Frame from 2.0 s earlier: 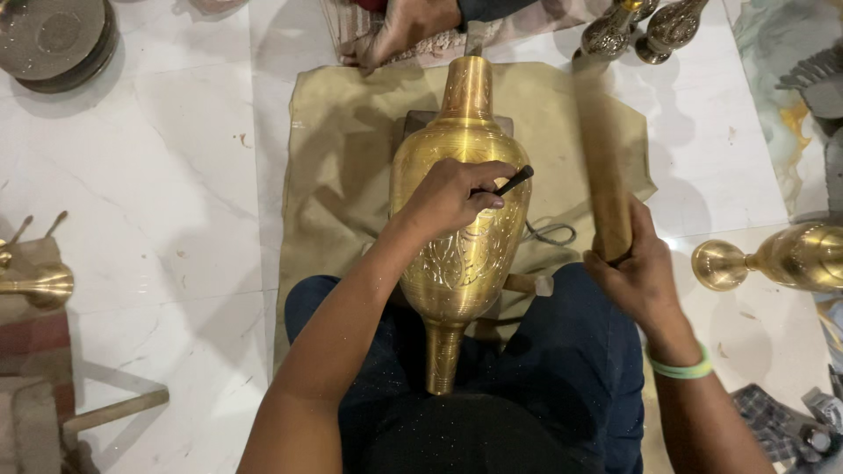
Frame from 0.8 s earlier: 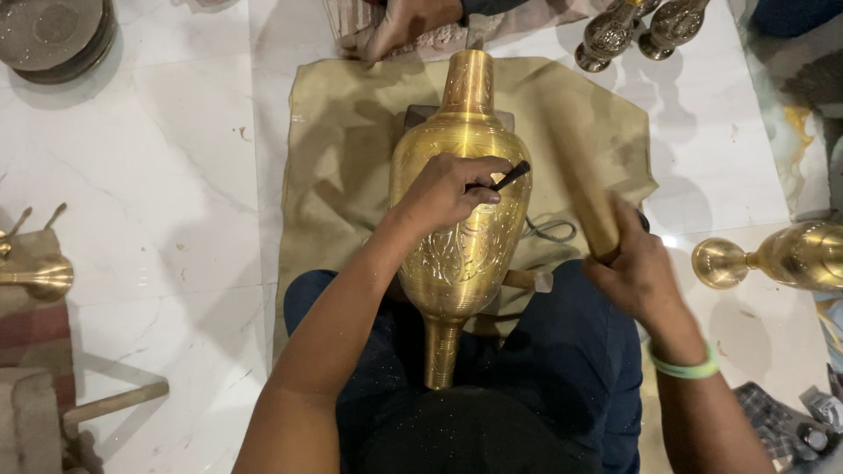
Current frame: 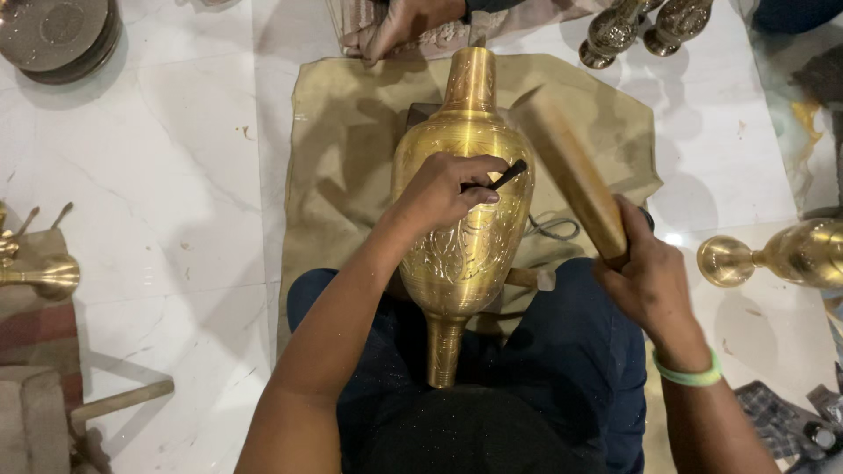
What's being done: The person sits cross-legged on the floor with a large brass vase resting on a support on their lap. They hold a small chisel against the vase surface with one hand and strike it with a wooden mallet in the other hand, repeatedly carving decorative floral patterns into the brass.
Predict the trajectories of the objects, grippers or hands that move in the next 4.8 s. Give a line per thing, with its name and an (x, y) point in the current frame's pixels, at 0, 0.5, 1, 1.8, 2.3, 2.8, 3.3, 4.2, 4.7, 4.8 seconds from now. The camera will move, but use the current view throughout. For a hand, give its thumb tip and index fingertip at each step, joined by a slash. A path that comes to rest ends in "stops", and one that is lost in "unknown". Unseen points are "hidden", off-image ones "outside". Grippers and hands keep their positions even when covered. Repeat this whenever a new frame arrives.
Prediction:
small dark metal chisel: (501, 180) (500, 183) (441, 196) (450, 199) (451, 194) (454, 196) (457, 200) stops
flat wooden mallet stick: (574, 182) (573, 214) (553, 192) (473, 172) (467, 129) (466, 152) (488, 173) (492, 176) (511, 142) (494, 172)
left hand: (498, 199)/(506, 166) (493, 202)/(500, 170) (458, 208)/(441, 180) (464, 205)/(451, 184) (466, 208)/(453, 176) (469, 211)/(456, 179) (471, 213)/(459, 184) (473, 212)/(466, 179) stops
right hand: (599, 265)/(615, 199) (602, 294)/(617, 231) (580, 268)/(599, 203) (559, 203)/(538, 160) (554, 196)/(531, 137) (551, 218)/(532, 151) (579, 220)/(549, 162) (582, 235)/(557, 177) (575, 224)/(565, 157) (588, 229)/(560, 173)

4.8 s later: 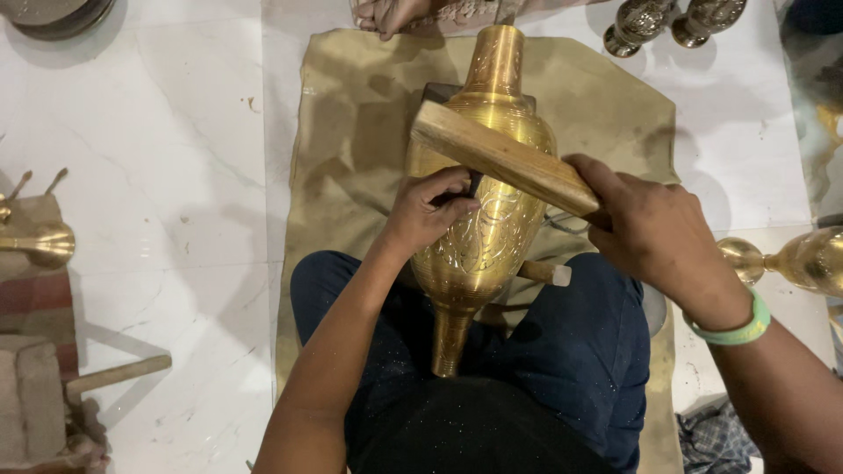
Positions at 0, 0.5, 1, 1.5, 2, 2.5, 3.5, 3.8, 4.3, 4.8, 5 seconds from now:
small dark metal chisel: (473, 186) (471, 184) (471, 185) (473, 186) (474, 189) (475, 191) (447, 171) (438, 178) (443, 176) stops
flat wooden mallet stick: (508, 161) (511, 158) (511, 153) (515, 154) (521, 155) (571, 140) (565, 213) (585, 233) (505, 76) (454, 118) (457, 108)
left hand: (485, 200)/(478, 164) (484, 200)/(478, 164) (483, 202)/(483, 165) (483, 202)/(482, 166) (483, 204)/(483, 170) (485, 206)/(485, 177) (463, 179)/(462, 162) (462, 191)/(449, 159) (470, 185)/(446, 147) stops
right hand: (601, 224)/(577, 165) (602, 221)/(576, 162) (601, 225)/(586, 166) (588, 230)/(572, 167) (604, 231)/(591, 167) (578, 227)/(604, 161) (603, 281)/(612, 224) (566, 297)/(600, 242) (552, 162)/(546, 88) (573, 169)/(532, 126) (577, 165)/(532, 119)

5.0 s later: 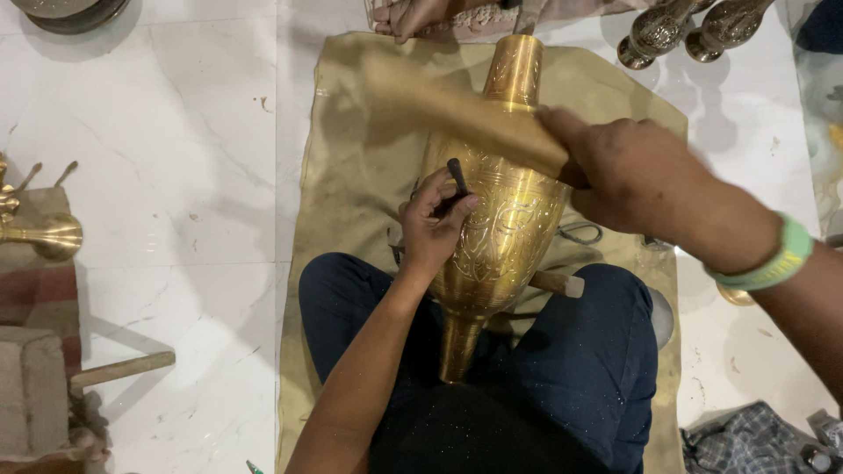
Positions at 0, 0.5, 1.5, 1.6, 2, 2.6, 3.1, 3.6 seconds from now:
flat wooden mallet stick: (472, 116) (485, 152) (480, 159) (481, 101) (485, 154) (495, 135) (521, 158) (551, 196)
left hand: (482, 187)/(460, 149) (487, 187)/(470, 151) (492, 193)/(478, 168) (490, 194)/(479, 154) (486, 195)/(478, 157) (488, 195)/(482, 158) (484, 196)/(479, 157) (485, 196)/(478, 172)
right hand: (590, 177)/(546, 129) (569, 176)/(533, 113) (572, 190)/(551, 126) (563, 189)/(552, 112) (580, 191)/(553, 131) (588, 209)/(562, 147) (599, 225)/(587, 158) (639, 260)/(629, 190)

